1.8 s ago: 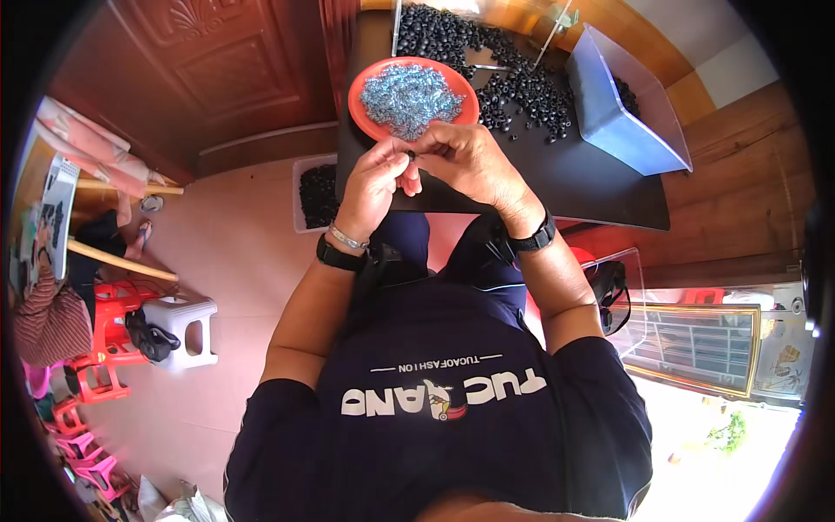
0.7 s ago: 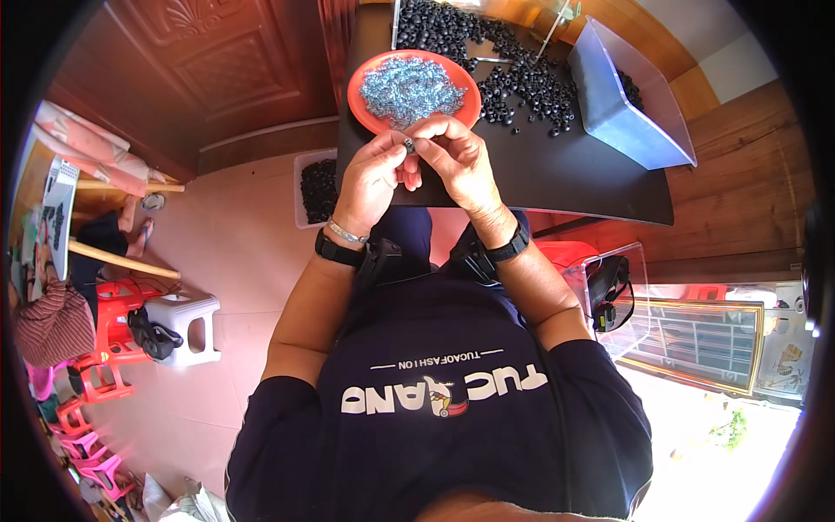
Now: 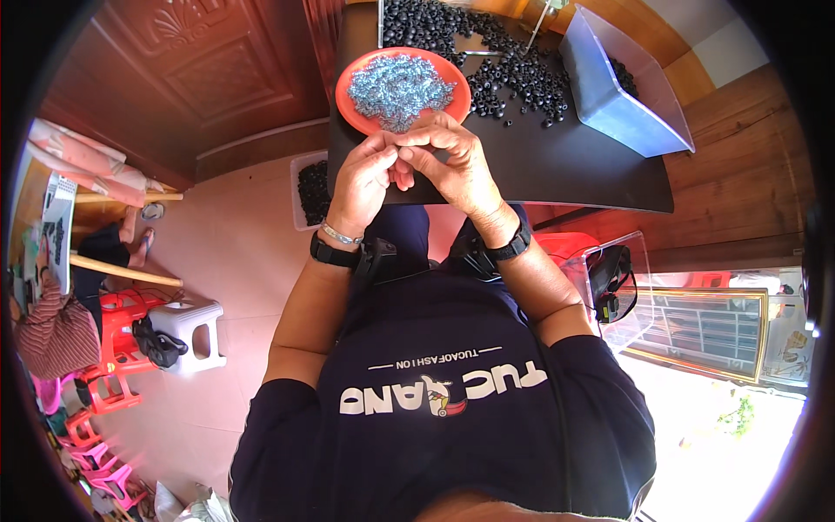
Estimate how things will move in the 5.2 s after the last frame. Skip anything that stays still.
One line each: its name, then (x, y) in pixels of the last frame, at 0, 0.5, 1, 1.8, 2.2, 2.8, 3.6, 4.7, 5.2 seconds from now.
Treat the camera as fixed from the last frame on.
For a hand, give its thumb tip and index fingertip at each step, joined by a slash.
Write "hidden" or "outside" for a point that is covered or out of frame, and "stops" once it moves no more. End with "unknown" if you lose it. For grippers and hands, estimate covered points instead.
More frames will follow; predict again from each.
small black plastic shell: (395, 146) (391, 147) (393, 147) (397, 147) (399, 150) (404, 153) (408, 153) stops
small black plastic cap: (508, 123) (508, 123) (495, 124) (475, 127) (436, 139) (413, 151) stops
right hand: (406, 152)/(397, 138) (416, 162)/(408, 135) (512, 121)/(515, 114) (482, 123)/(467, 124) (448, 132)/(433, 134) (424, 139)/(417, 146) (425, 141)/(421, 150) (425, 147)/(407, 141) (421, 149)/(409, 141)

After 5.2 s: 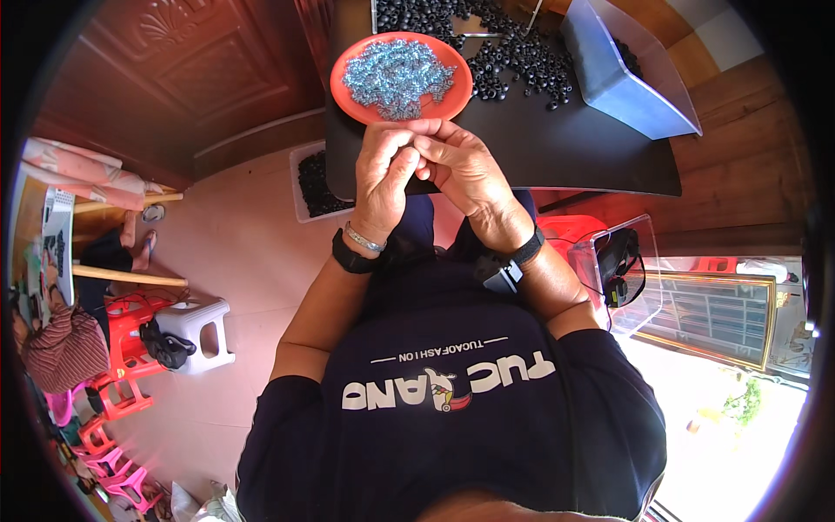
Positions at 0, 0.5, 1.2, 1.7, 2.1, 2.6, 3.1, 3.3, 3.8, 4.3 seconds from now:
small black plastic shell: hidden hidden hidden hidden hidden (498, 88) (472, 103) (439, 132) (417, 149) (415, 149)
right hand: (424, 135)/(411, 127) (433, 128)/(409, 128) (642, 26)/(641, 16) (550, 68)/(550, 65) (528, 82)/(527, 78) (497, 97)/(498, 87) (479, 109)/(467, 94) (451, 134)/(435, 120) (418, 162)/(417, 140) (417, 160)/(414, 139)

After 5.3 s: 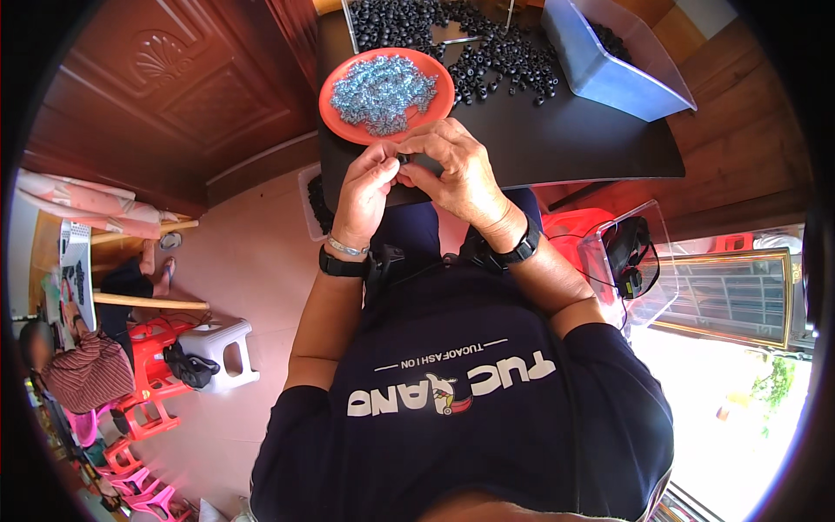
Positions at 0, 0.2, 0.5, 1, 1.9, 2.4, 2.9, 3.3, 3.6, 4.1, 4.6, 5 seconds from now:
small black plastic shell: (402, 159) (398, 158) (360, 143) (358, 139) (360, 141) (363, 141) (371, 140) (374, 138) (374, 140) (369, 139) hidden hidden
tiny silver-blue metal insert: hidden hidden hidden hidden hidden (400, 94) (383, 99) (372, 128) (372, 135) (369, 137) hidden hidden
left hand: (389, 157)/(406, 152) (388, 155)/(405, 150) (353, 149)/(374, 147) (345, 143)/(362, 141) (350, 146)/(367, 143) (351, 145)/(368, 143) (357, 142)/(374, 141) (361, 141)/(379, 141) (363, 140)/(377, 142) (360, 144)/(375, 141) (353, 141)/(368, 141) (354, 140)/(372, 140)
right hand: (408, 168)/(401, 145) (407, 167)/(401, 145) (436, 124)/(433, 114) (408, 118)/(406, 113) (409, 119)/(404, 118) (406, 101)/(404, 96) (392, 95)/(383, 94) (379, 124)/(377, 127) (376, 135)/(376, 136) (378, 139)/(381, 139) (375, 140)/(374, 134) (375, 138)/(380, 132)

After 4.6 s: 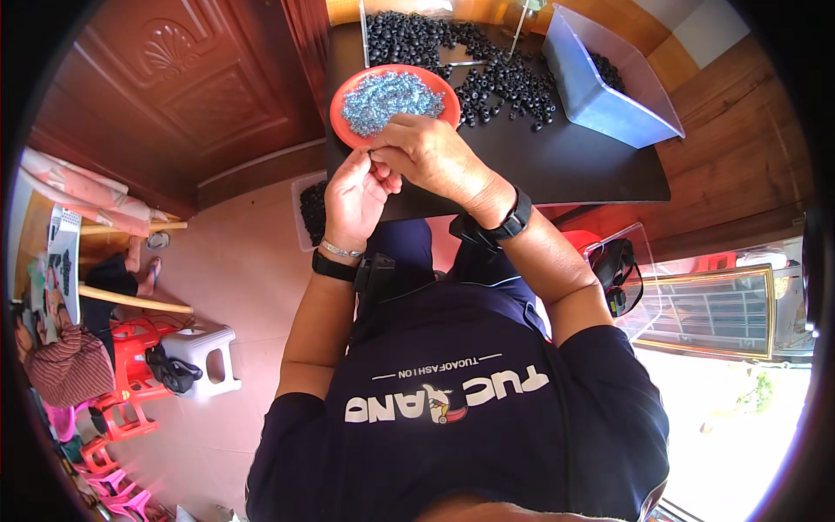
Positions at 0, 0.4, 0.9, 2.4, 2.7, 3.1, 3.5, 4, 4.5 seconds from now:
small black plastic shell: hidden hidden hidden (432, 166) (434, 164) (455, 186) (471, 207) (470, 213) (473, 223)
small black plastic cap: hidden hidden hidden hidden hidden (488, 175) (482, 201) (483, 209) (477, 222)
left hand: (359, 154)/(374, 156) (360, 153)/(378, 154) (362, 157)/(381, 157) (424, 164)/(436, 168) (426, 165)/(437, 168) (447, 183)/(458, 188) (464, 202)/(473, 210) (467, 208)/(473, 216) (470, 220)/(472, 225)
right hand: (383, 154)/(383, 149) (383, 153)/(389, 147) (379, 154)/(393, 149) (515, 111)/(511, 110) (503, 114)/(502, 111) (499, 173)/(487, 166) (493, 198)/(479, 193) (492, 208)/(484, 201) (486, 223)/(481, 217)

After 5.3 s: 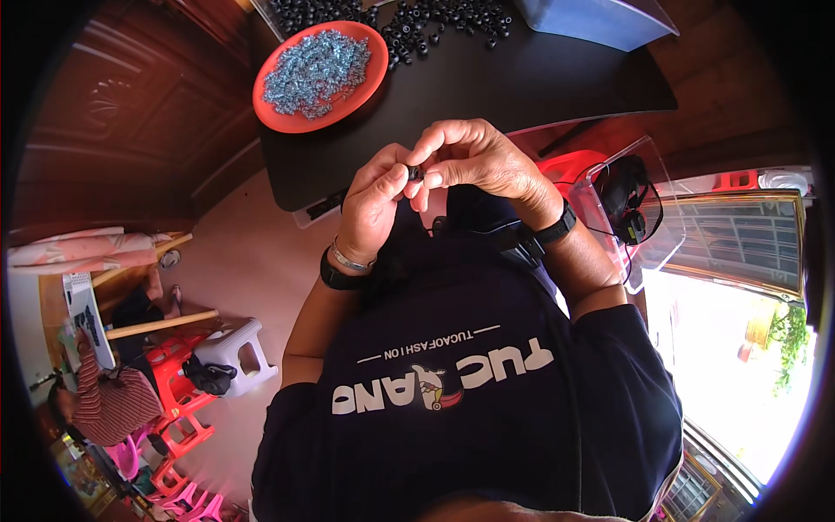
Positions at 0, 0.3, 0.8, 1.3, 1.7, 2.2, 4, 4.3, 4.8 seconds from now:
small black plastic shell: (412, 174) (410, 177) (404, 179) (397, 181) (396, 174) (397, 177) (392, 170) stops
small black plastic cap: (417, 172) (416, 176) (408, 179) (401, 181) (398, 175) (400, 178) (395, 170) stops
left hand: (398, 162)/(417, 174) (395, 163)/(418, 177) (385, 162)/(420, 172) (375, 165)/(403, 190) (371, 156)/(409, 169) (374, 160)/(411, 166) (366, 163)/(401, 154) (367, 161)/(401, 157) (365, 162)/(401, 163)
right hand: (429, 181)/(411, 166) (426, 183)/(408, 167) (422, 189)/(403, 173) (412, 193)/(396, 176) (409, 190)/(406, 182) (408, 191)/(404, 179) (400, 182)/(384, 158) (399, 181)/(386, 158) (397, 188)/(386, 157)

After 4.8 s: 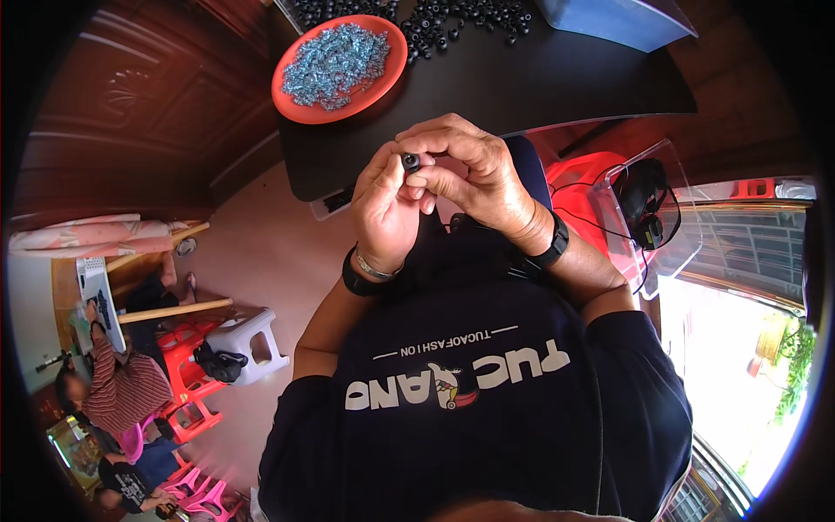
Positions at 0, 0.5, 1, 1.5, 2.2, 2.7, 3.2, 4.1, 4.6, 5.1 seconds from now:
small black plastic shell: (411, 162) (410, 156) (417, 153) (437, 139) hidden hidden hidden hidden hidden hidden
small black plastic cap: (412, 162) (413, 156) (419, 152) (440, 137) hidden hidden hidden hidden hidden hidden
small black plastic shell: hidden hidden hidden hidden hidden hidden (453, 29) (403, 151) (407, 149) (411, 157)
left hand: (383, 154)/(419, 156) (387, 150)/(417, 156) (397, 150)/(423, 161) (407, 150)/(430, 161) (396, 150)/(415, 169) (388, 156)/(406, 174) (384, 156)/(406, 168) (384, 143)/(405, 150) (389, 148)/(404, 154) (397, 154)/(403, 158)
right hand: (415, 181)/(404, 149) (418, 173)/(406, 145) (427, 157)/(410, 151) (449, 132)/(428, 139) outside (469, 16)/(465, 14) (460, 38)/(455, 28) (412, 165)/(396, 141) (414, 171)/(406, 143) (413, 175)/(410, 148)

